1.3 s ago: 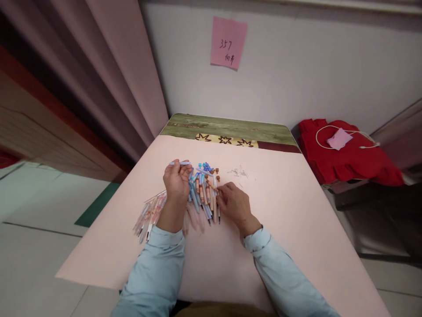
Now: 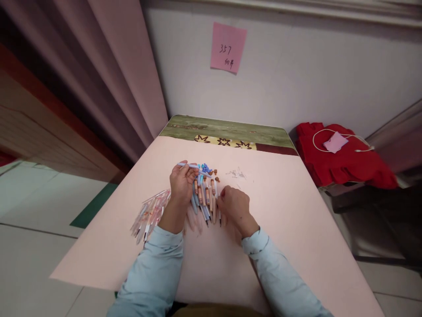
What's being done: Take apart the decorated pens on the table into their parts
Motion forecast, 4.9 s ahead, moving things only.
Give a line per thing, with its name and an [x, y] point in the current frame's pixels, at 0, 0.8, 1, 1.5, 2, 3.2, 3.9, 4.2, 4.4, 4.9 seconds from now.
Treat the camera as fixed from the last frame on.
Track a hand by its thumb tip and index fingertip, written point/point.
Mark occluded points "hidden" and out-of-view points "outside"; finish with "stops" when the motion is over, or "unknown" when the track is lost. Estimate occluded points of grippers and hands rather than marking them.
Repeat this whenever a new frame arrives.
lavender pen barrel: [189, 165] [200, 166] [206, 168] [210, 170] [213, 170] [237, 181] [242, 194] [245, 195] [248, 195] [256, 191]
white ink refill: [220, 209] [222, 194] [228, 189] [241, 174] [241, 172] [241, 170] [239, 189] [241, 191] [243, 190] [252, 186]
left hand: [190, 164]/[186, 163] [200, 165]/[197, 165] [207, 167]/[205, 167] [213, 170]/[210, 169] [214, 170]/[211, 170] [223, 175]/[223, 182] [195, 162]/[198, 168] [195, 163]/[197, 168] [195, 163]/[198, 169] [184, 160]/[186, 165]
right hand: [223, 197]/[223, 197] [226, 184]/[225, 189] [235, 176]/[235, 181] [249, 173]/[253, 172] [248, 173]/[250, 173] [237, 177]/[238, 180] [244, 199]/[247, 201] [249, 200]/[251, 201] [253, 200]/[255, 200] [258, 195]/[260, 196]

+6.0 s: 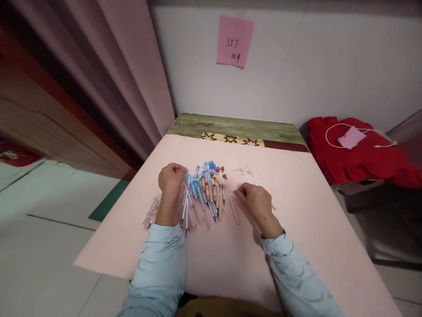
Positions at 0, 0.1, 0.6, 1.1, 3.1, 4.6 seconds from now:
lavender pen barrel: [273, 207] [273, 207] hidden hidden [268, 193] [263, 194]
right hand: [238, 191]/[240, 196] [239, 190]/[241, 196] [249, 184]/[252, 189] [253, 182]/[256, 189] [272, 200]/[276, 202] [264, 180]/[262, 185]

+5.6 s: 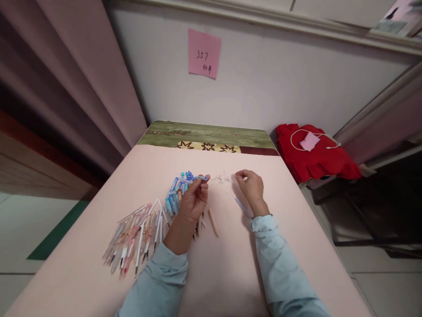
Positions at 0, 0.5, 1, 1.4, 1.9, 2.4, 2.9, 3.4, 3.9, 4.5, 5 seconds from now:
right hand: [241, 177]/[238, 177] [240, 179]/[238, 182] [236, 181]/[233, 183] [237, 183]/[235, 185] [238, 181]/[236, 183] [216, 180]/[215, 179] [216, 180]/[214, 179] [214, 181]/[215, 182] [215, 181]/[215, 181] [212, 183]/[214, 183] unknown

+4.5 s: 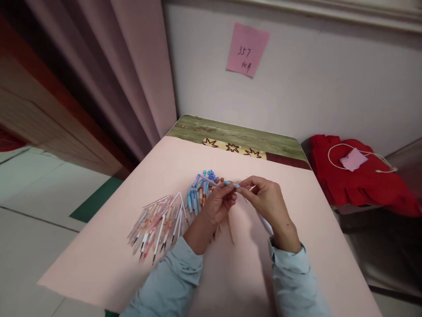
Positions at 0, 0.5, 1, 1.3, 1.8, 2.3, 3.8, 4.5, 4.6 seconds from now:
blue decorated pen top: [232, 185] [232, 188] [231, 194] [224, 181] [230, 181] [232, 183] [222, 177] [228, 179] [228, 179]
left hand: [235, 185]/[232, 186] [231, 189]/[235, 187] [229, 195]/[234, 193] [225, 181]/[223, 182] [230, 180]/[232, 179] [230, 182]/[232, 181] [219, 179]/[224, 175] [226, 181]/[227, 178] [227, 182]/[228, 178]

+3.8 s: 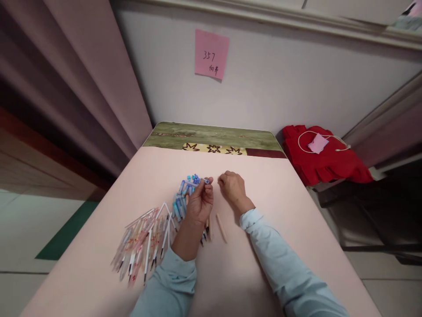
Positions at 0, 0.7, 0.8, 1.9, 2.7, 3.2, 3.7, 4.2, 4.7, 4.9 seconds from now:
blue decorated pen top: [206, 180] [212, 181] [212, 182] [215, 184] [213, 183] [213, 182] stops
left hand: [203, 183]/[206, 179] [210, 184]/[210, 180] [211, 184]/[211, 180] [216, 185]/[213, 184] [213, 184]/[214, 184] [212, 183]/[213, 182] [210, 183]/[213, 181] stops
right hand: [221, 180]/[220, 183] [252, 170]/[252, 168] [234, 178]/[234, 178] [225, 186]/[222, 187] [256, 176]/[255, 179] [253, 203]/[254, 203] [248, 191]/[245, 193] [245, 190]/[242, 192] [248, 174]/[248, 175] [264, 168]/[266, 167]

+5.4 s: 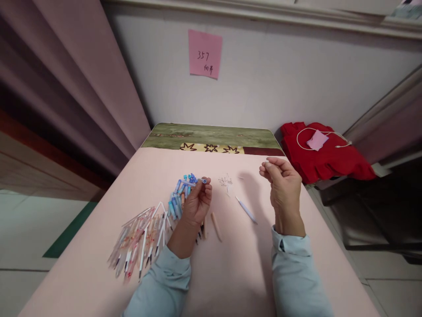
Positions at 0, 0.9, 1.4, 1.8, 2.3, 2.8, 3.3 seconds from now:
lavender pen barrel: [247, 210] [247, 210] [247, 210] [247, 210] [247, 210] [247, 210] [242, 201]
right hand: [267, 162]/[269, 161] [217, 184]/[213, 185] [216, 184]/[212, 186] [215, 184]/[212, 186] [217, 183]/[214, 186] [233, 180]/[231, 181] [246, 206]/[247, 208]

